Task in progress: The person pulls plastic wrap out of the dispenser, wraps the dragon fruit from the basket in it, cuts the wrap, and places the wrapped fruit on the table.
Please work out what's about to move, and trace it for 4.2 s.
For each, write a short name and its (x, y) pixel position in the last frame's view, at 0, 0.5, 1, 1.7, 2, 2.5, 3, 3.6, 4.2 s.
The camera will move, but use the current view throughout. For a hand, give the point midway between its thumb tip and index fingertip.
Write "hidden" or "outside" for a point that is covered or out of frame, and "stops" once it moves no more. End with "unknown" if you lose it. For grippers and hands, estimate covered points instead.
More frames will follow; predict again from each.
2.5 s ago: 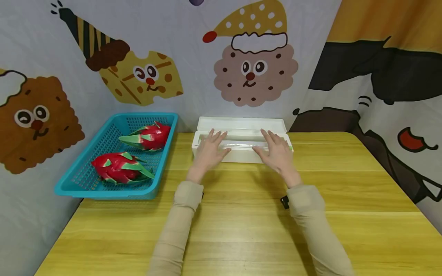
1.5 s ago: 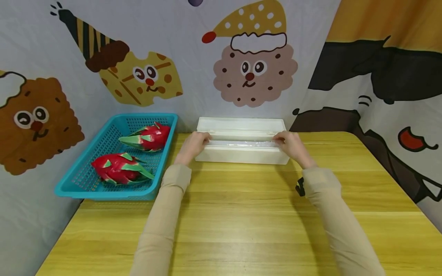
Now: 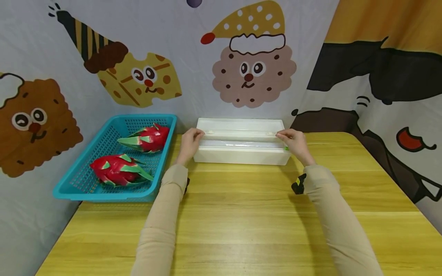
clear plastic wrap sheet: (241, 139) (240, 138) (241, 137) (241, 134) (242, 132) (242, 130) (243, 128) (243, 126) (243, 124)
left hand: (204, 133) (203, 130) (202, 128) (200, 123) (200, 121) (199, 118) (199, 113) (197, 108) (194, 103)
right hand: (279, 134) (281, 131) (283, 130) (285, 124) (286, 122) (289, 118) (292, 114) (294, 109) (295, 104)

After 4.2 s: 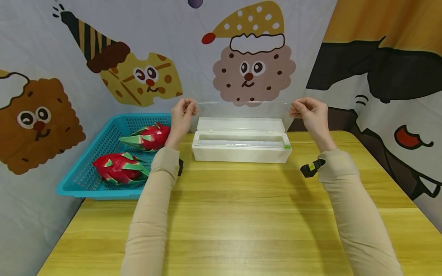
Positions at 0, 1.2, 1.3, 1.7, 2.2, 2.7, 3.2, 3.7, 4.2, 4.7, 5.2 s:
clear plastic wrap sheet: (243, 122) (244, 117) (244, 116) (244, 114) (244, 112) (246, 111) (246, 109) (247, 107) (247, 105) (247, 104) (247, 101)
left hand: (195, 102) (192, 91) (191, 90) (190, 86) (190, 82) (189, 79) (188, 75) (187, 72) (185, 68) (183, 65) (182, 60)
right hand: (294, 102) (301, 91) (302, 91) (305, 87) (308, 83) (310, 79) (314, 76) (318, 72) (322, 67) (326, 63) (333, 57)

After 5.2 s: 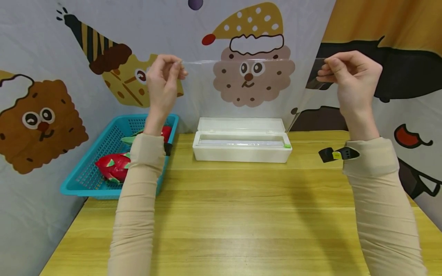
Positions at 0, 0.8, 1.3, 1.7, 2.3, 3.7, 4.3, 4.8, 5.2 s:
clear plastic wrap sheet: (247, 101) (247, 101) (248, 128) (245, 165) (242, 198) (242, 202) stops
left hand: (182, 61) (175, 59) (170, 113) (172, 181) (188, 242) (198, 250) (199, 234) (197, 230) (192, 226)
right hand: (330, 57) (337, 58) (343, 121) (338, 189) (305, 245) (288, 247) (292, 231) unknown

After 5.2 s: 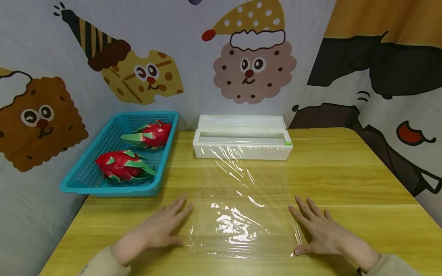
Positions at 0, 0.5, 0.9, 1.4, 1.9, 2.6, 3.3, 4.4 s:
red dragon fruit with green tips: (123, 166) (123, 166) (123, 166) (129, 163) (128, 164) (125, 151) (145, 142) (208, 159)
left hand: (192, 224) (162, 158) (131, 155) (126, 165) (126, 165) (120, 152) (139, 144) (202, 159)

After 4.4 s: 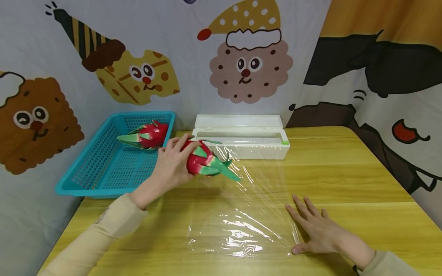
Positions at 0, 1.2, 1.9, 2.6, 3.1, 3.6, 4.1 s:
clear plastic wrap sheet: (241, 199) (241, 199) (241, 199) (241, 198) (240, 195) (241, 188) (241, 185)
red dragon fruit with green tips: (204, 160) (246, 197) (243, 199) stops
left hand: (199, 160) (250, 198) (228, 204) (202, 253) (206, 242) (206, 227) (216, 194)
right hand: (289, 228) (289, 228) (293, 223) (297, 257) (290, 226) (280, 206) (278, 206)

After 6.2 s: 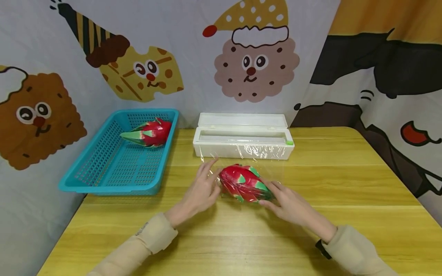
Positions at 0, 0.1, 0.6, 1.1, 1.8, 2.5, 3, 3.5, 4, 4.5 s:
clear plastic wrap sheet: (244, 176) (244, 176) (245, 174) (246, 169) (247, 166) (247, 163) (248, 163) (249, 164) (249, 167) (249, 169)
red dragon fruit with green tips: (245, 183) (245, 183) (247, 180) (247, 171) (247, 168) (247, 164) (248, 164) (248, 165) (248, 169) (247, 173)
left hand: (222, 175) (229, 176) (245, 182) (244, 171) (244, 168) (245, 163) (246, 161) (243, 157) (244, 165) (243, 159)
right hand: (261, 191) (261, 190) (263, 180) (262, 169) (278, 151) (255, 163) (258, 158) (282, 146) (291, 139) (287, 141)

